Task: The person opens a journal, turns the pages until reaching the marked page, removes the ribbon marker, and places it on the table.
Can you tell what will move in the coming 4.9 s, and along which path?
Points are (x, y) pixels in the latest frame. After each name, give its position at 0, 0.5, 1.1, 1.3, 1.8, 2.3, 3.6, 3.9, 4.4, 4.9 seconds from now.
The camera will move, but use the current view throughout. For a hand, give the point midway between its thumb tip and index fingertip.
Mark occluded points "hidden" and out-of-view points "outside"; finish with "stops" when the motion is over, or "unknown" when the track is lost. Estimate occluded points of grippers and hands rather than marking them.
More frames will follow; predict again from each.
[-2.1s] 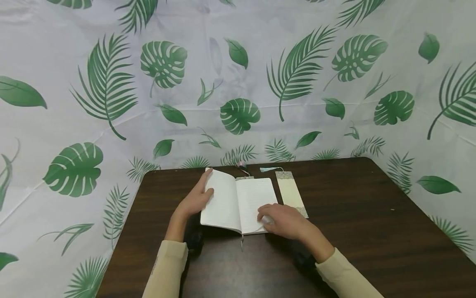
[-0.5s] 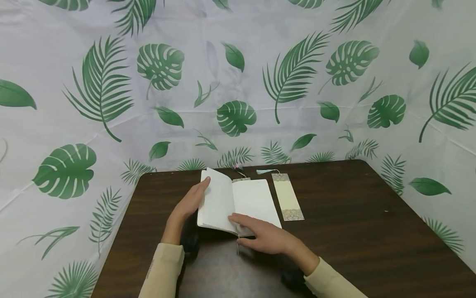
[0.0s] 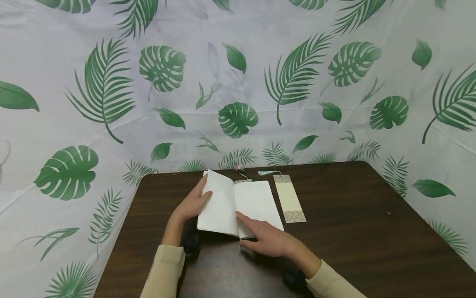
left hand: (211, 181) (215, 183) (215, 184) (214, 184) (214, 185) (215, 184) (218, 189) (212, 191) (212, 192) (211, 181)
right hand: (240, 226) (250, 227) (251, 227) (251, 226) (254, 227) (267, 208) (253, 229) (257, 225) (266, 221) (263, 195)

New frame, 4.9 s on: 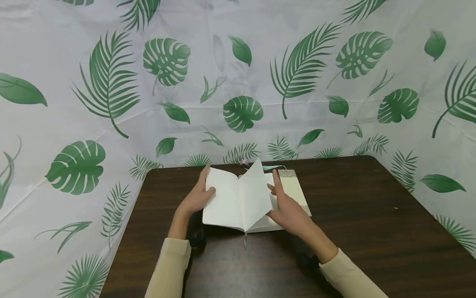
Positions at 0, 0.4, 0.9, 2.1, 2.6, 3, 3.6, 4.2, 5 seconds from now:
left hand: (216, 176) (221, 182) (223, 185) (216, 177) (217, 178) (219, 178) (222, 183) (223, 185) (215, 188)
right hand: (268, 190) (244, 216) (243, 224) (261, 221) (263, 222) (271, 224) (271, 197) (253, 200) (248, 225)

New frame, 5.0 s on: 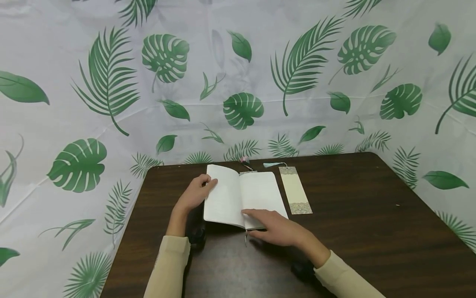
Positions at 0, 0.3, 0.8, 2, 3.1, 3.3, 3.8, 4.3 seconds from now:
left hand: (215, 185) (215, 185) (215, 187) (217, 178) (217, 175) (218, 177) (218, 179) (215, 172)
right hand: (248, 222) (258, 220) (260, 220) (269, 223) (272, 209) (267, 203) (262, 189) (242, 214)

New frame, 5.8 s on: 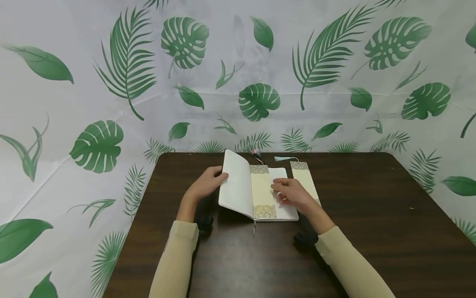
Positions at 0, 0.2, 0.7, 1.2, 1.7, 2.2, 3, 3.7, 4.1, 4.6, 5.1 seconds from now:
cream bookmark with patterned ends: (263, 192) (261, 192) (262, 190) (276, 188) (312, 178) (331, 182) (329, 186) stops
right hand: (274, 183) (271, 183) (271, 182) (286, 178) (321, 170) (341, 175) (341, 178) (310, 181) (275, 200) (260, 211) (269, 212)

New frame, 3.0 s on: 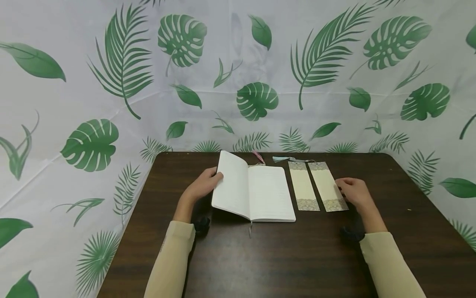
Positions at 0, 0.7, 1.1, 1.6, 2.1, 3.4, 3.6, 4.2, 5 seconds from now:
right hand: (340, 179) (307, 181) (271, 200) (256, 210) (265, 212) (278, 195) (281, 177) (249, 202) (257, 209)

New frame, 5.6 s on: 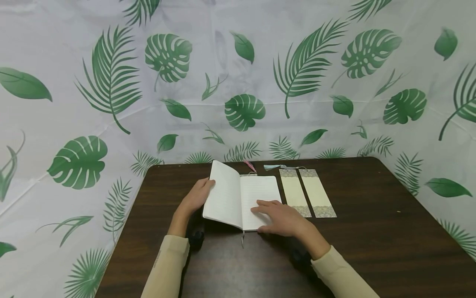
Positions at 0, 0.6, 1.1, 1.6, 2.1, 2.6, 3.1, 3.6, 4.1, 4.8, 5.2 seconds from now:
right hand: (258, 220) (262, 220) (270, 214) (267, 190) (244, 217) (242, 223) (254, 220) (258, 219) (265, 218) (273, 183) (252, 196)

